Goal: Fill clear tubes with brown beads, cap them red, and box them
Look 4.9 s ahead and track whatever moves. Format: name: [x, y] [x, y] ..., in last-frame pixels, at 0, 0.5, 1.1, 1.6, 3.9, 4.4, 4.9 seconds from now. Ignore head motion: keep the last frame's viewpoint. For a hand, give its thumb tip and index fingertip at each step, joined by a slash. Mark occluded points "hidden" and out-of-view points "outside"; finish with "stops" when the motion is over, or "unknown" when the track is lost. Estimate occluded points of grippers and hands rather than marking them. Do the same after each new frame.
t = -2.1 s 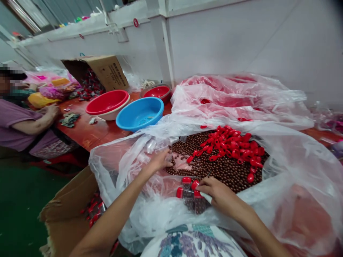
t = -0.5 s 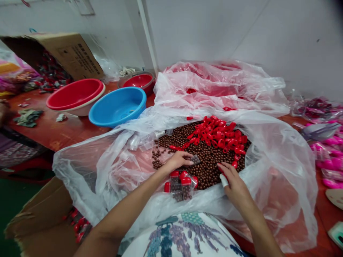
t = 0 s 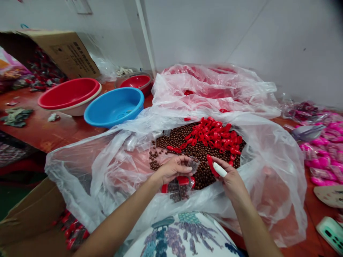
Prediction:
bunch of red-capped bead tubes: [178, 188] [178, 188] [178, 188] [178, 188] [178, 188] [178, 194] [190, 201]
clear plastic tube: [192, 167] [193, 170] [193, 174] [190, 175] hidden hidden hidden
red plastic cap: [212, 166] [203, 159] [192, 163] [189, 163] hidden hidden hidden
left hand: [193, 171]/[193, 163] [193, 175]/[195, 165] [194, 179]/[195, 169] [190, 178]/[194, 168] [166, 168]/[171, 162] [180, 212]/[179, 178] unknown
right hand: [214, 165]/[211, 158] [206, 167]/[206, 155] [200, 174]/[196, 161] [195, 181]/[192, 162] [200, 183]/[192, 173] [187, 200]/[181, 179] [198, 195]/[200, 177]

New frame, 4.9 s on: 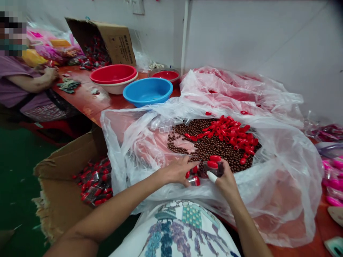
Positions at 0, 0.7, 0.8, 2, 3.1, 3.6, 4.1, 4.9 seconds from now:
bunch of red-capped bead tubes: [205, 170] [207, 176] [209, 172] [79, 172] hidden hidden hidden hidden
clear plastic tube: hidden hidden hidden hidden hidden hidden [165, 144] [176, 145]
right hand: [209, 173]/[213, 160] [210, 175]/[216, 166] [215, 173]/[223, 164] [71, 187]/[83, 164] [202, 160]/[200, 147] [208, 166]/[203, 160] [197, 174]/[189, 166] [202, 188]/[188, 170]

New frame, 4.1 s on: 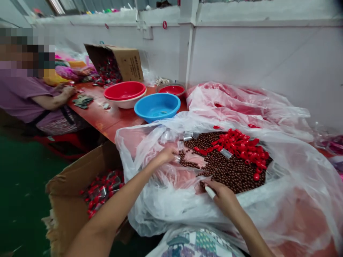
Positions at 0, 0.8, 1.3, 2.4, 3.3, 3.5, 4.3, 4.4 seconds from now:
clear plastic tube: [177, 158] [187, 159] [192, 158] [222, 166] [214, 157] [213, 157] [221, 165] [222, 165]
left hand: [175, 160]/[180, 158] [185, 158]/[189, 157] [191, 158]/[193, 157] [224, 169]/[223, 165] [217, 162]/[214, 154] [215, 161]/[213, 154] [221, 168]/[219, 161] [222, 168]/[220, 161]
right hand: [212, 191]/[202, 182] [219, 208]/[202, 186] [211, 205]/[193, 189] [245, 201]/[225, 183] [222, 152]/[215, 145] [214, 149]/[209, 147] [239, 160]/[235, 152] [237, 162]/[233, 155]

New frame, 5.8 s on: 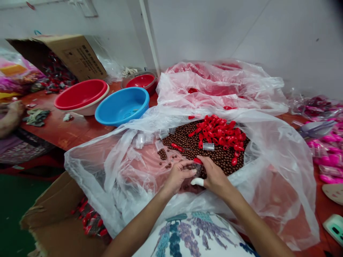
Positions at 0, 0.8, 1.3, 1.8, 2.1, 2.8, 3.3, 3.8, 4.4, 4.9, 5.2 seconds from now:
clear plastic tube: [196, 171] [187, 176] [191, 178] [193, 180] [191, 181] [206, 185] stops
red plastic cap: [198, 161] [192, 166] [191, 167] [193, 170] [191, 171] [207, 177] stops
clear plastic tube: [208, 146] [208, 146] [208, 146] [208, 146] [208, 146] [212, 148] [179, 159] [197, 156] [189, 154] [175, 155] [172, 157]
left hand: [197, 172]/[196, 162] [187, 157]/[195, 157] [185, 157]/[195, 157] [192, 163]/[195, 159] [190, 164]/[195, 161] [211, 152]/[214, 145] [179, 161]/[182, 156] [197, 161]/[198, 153] [193, 162]/[192, 151] [180, 161]/[182, 151] [174, 154]/[181, 153]
right hand: [195, 179]/[196, 157] [200, 177]/[199, 161] [192, 183]/[193, 160] [194, 183]/[191, 166] [194, 186]/[192, 166] [223, 196]/[207, 173] [221, 185]/[203, 169] [226, 189]/[206, 171] [223, 169]/[206, 156] [190, 152]/[183, 145] [187, 156]/[179, 150]

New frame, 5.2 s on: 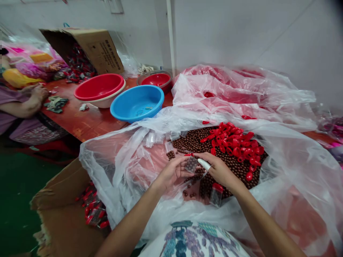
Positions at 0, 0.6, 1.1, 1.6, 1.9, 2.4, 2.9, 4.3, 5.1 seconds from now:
clear plastic tube: [191, 165] [192, 166] [189, 166] [185, 165] [183, 164] [198, 174] [208, 180] [204, 188] [201, 194]
red plastic cap: [190, 155] [190, 155] [190, 155] [190, 155] [189, 155] [198, 166] [208, 170] [207, 179] [195, 188]
left hand: [187, 159]/[194, 159] [189, 164]/[193, 159] [187, 165]/[190, 160] [183, 162]/[186, 159] [182, 160]/[183, 157] [200, 173]/[201, 168] [212, 179]/[213, 174] [208, 171]/[216, 179] [175, 140]/[179, 134]
right hand: [201, 163]/[193, 156] [206, 162]/[196, 156] [199, 167]/[193, 158] [204, 164]/[197, 161] [198, 157]/[192, 155] [207, 174]/[202, 164] [214, 186]/[215, 171] [213, 196]/[212, 175] [217, 202]/[211, 187]

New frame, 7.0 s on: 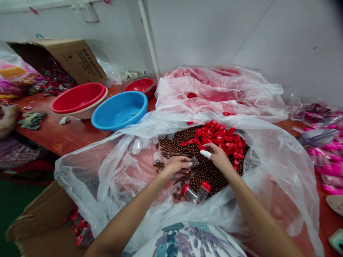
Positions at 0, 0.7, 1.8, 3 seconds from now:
clear plastic tube: [193, 162] [196, 169] [194, 184] [194, 192]
red plastic cap: [203, 148] [196, 161] [193, 169] [194, 181]
left hand: [193, 164]/[191, 163] [198, 173]/[194, 170] [187, 160]/[202, 170] [193, 172]/[198, 168]
right hand: [202, 151]/[201, 147] [208, 171]/[200, 160] [196, 192]/[198, 168] [195, 195]/[192, 176]

